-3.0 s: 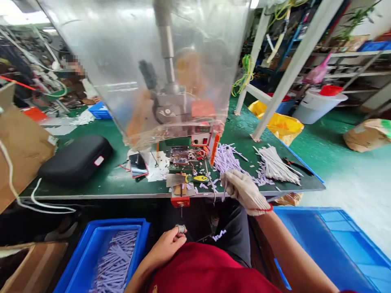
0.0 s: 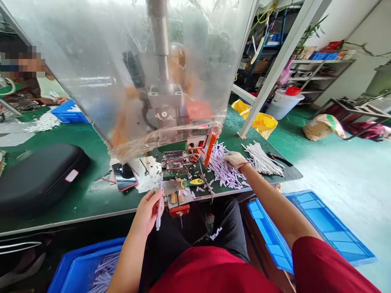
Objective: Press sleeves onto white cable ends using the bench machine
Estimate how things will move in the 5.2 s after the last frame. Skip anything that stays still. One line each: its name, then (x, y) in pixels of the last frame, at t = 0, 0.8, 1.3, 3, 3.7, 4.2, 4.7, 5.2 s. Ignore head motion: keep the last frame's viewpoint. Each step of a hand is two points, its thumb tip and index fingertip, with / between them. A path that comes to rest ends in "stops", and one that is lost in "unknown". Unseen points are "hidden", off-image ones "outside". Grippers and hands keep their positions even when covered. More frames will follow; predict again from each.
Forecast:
white sleeved cable: (160, 203) (151, 215) (152, 213) (164, 179) (138, 200) (147, 203) hidden hidden
white sleeved cable: hidden (181, 185) (179, 182) (172, 186) (148, 209) (158, 206) hidden hidden
white sleeved cable: hidden hidden hidden (225, 159) (181, 183) (179, 185) (184, 182) (182, 183)
bunch of white sleeved cables: hidden hidden hidden hidden hidden hidden (147, 199) (172, 182)
left hand: (162, 190)/(162, 196) (152, 200)/(153, 206) (154, 200)/(153, 208) (176, 178)/(175, 185) (151, 197)/(151, 209) (160, 198)/(159, 209) (160, 202)/(158, 209) (186, 180)/(183, 184)
right hand: (221, 156)/(224, 158) (177, 178)/(179, 188) (176, 175)/(177, 185) (225, 162)/(225, 162) (179, 178)/(183, 182) (179, 173)/(184, 180) (214, 181)/(214, 189) (224, 153)/(224, 155)

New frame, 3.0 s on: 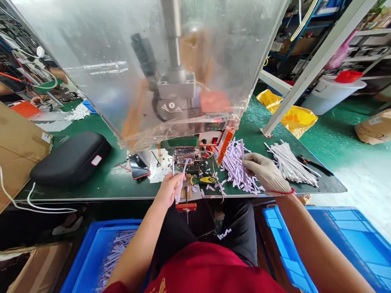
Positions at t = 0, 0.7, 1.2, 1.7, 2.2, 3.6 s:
white sleeved cable: (173, 173) (148, 190) (156, 194) hidden hidden hidden
white sleeved cable: (181, 181) (157, 200) (166, 198) hidden hidden hidden
white sleeved cable: (243, 159) (191, 178) (189, 181) (193, 179) (192, 180) (164, 190)
bunch of white sleeved cables: hidden hidden hidden (156, 191) (182, 177) (151, 195)
left hand: (186, 173)/(184, 180) (160, 190)/(159, 200) (169, 192)/(167, 201) (168, 196)/(166, 201) (197, 176)/(193, 179) (166, 191)/(167, 196)
right hand: (243, 163)/(242, 162) (190, 174)/(193, 178) (190, 169)/(195, 176) (227, 183)/(226, 191) (243, 151)/(242, 154) (189, 168)/(193, 174)

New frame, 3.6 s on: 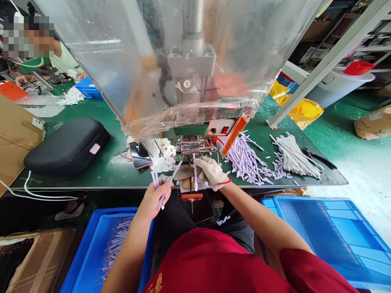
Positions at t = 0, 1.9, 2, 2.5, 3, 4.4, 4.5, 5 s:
white sleeved cable: (195, 172) (168, 186) (169, 186) (162, 188) (165, 189) hidden hidden hidden
white sleeved cable: hidden (213, 177) (211, 176) (195, 170) (197, 171) hidden hidden (166, 188)
bunch of white sleeved cables: (156, 186) (162, 180) (161, 181) (151, 185) (155, 187) hidden hidden (157, 182)
left hand: (171, 181)/(172, 186) (173, 180)/(168, 187) (169, 180)/(166, 186) (163, 180)/(164, 188) (167, 181)/(166, 189) unknown
right hand: (195, 158)/(199, 165) (209, 170)/(210, 176) (203, 165)/(205, 173) (193, 162)/(194, 171) (193, 160)/(194, 169) unknown

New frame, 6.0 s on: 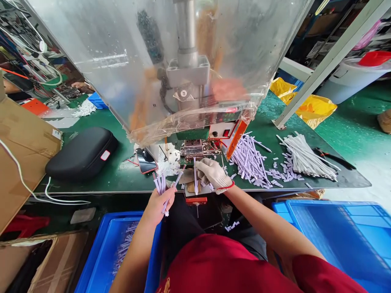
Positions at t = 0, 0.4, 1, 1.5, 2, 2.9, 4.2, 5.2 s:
white sleeved cable: (195, 176) (198, 173) (201, 174) (182, 178) (167, 194) (184, 183) hidden hidden
white sleeved cable: hidden hidden hidden hidden (196, 176) (195, 175) (196, 174) (164, 194)
white sleeved cable: hidden hidden hidden hidden hidden hidden (269, 146) (196, 174)
bunch of white sleeved cables: (161, 189) (175, 189) (185, 173) (172, 175) (158, 189) (167, 188) (185, 173) (153, 193)
left hand: (175, 187)/(175, 192) (185, 199)/(183, 200) (198, 172)/(196, 176) (184, 172)/(181, 181) (170, 183)/(169, 192) (180, 191)/(176, 198) (199, 171)/(195, 180) (165, 189)/(165, 199)
right hand: (195, 163)/(200, 169) (207, 191)/(206, 197) (260, 147)/(257, 148) (249, 167)/(252, 173) (195, 168)/(196, 179) (194, 172)/(196, 175) (276, 161)/(271, 160) (193, 163)/(193, 171)

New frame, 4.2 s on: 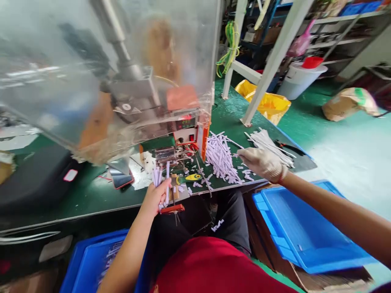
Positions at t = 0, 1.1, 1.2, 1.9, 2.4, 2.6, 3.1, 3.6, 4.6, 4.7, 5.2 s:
white sleeved cable: (167, 182) (134, 209) (137, 209) (170, 209) hidden hidden hidden hidden hidden hidden hidden
white sleeved cable: (235, 144) (171, 181) (172, 182) (171, 181) (171, 181) (171, 181) (165, 183) (143, 201) (160, 192) (162, 202) hidden
white sleeved cable: hidden hidden hidden hidden hidden hidden (228, 136) (171, 187) (168, 180) stops
bunch of white sleeved cables: (158, 182) (124, 210) (126, 209) (155, 203) (118, 198) (142, 193) (154, 181) (128, 203) (137, 202) (146, 200) (137, 197)
left hand: (171, 178)/(170, 187) (137, 203)/(139, 214) (140, 203)/(141, 214) (166, 213)/(160, 215) (138, 197)/(137, 202) (154, 186)/(148, 195) (166, 177)/(167, 184) (141, 195)/(146, 202) (153, 203)/(146, 214) (157, 206)/(150, 216) (149, 189)/(145, 197)
right hand: (241, 158)/(238, 157) (166, 170)/(168, 178) (166, 170)/(167, 179) (177, 200)/(180, 210) (225, 176)/(221, 178) (222, 157)/(227, 161) (224, 141)/(226, 142) (167, 177)/(174, 183) (164, 182)/(167, 182) (166, 199)/(167, 202) (226, 153)/(229, 155)

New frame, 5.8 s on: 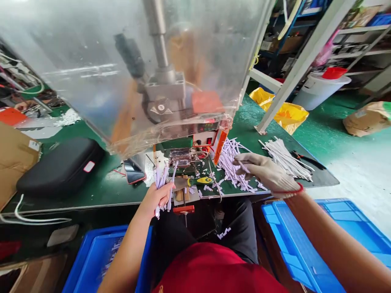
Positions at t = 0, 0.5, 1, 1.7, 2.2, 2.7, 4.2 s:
white sleeved cable: (172, 184) (154, 199) (154, 200) (175, 202) hidden hidden hidden
white sleeved cable: (243, 167) (185, 183) (182, 181) (183, 179) (183, 179) (180, 179) (155, 197)
bunch of white sleeved cables: (161, 184) (142, 201) (142, 202) (158, 201) (142, 196) (173, 179) (144, 201)
left hand: (173, 182)/(173, 189) (155, 194)/(157, 201) (156, 196)/(158, 202) (171, 209)/(163, 212) (155, 190)/(153, 194) (183, 177)/(180, 184) (156, 195)/(158, 204)
right hand: (239, 165)/(235, 161) (182, 174)/(187, 180) (180, 170)/(183, 176) (180, 195)/(181, 196) (237, 150)/(236, 151) unknown

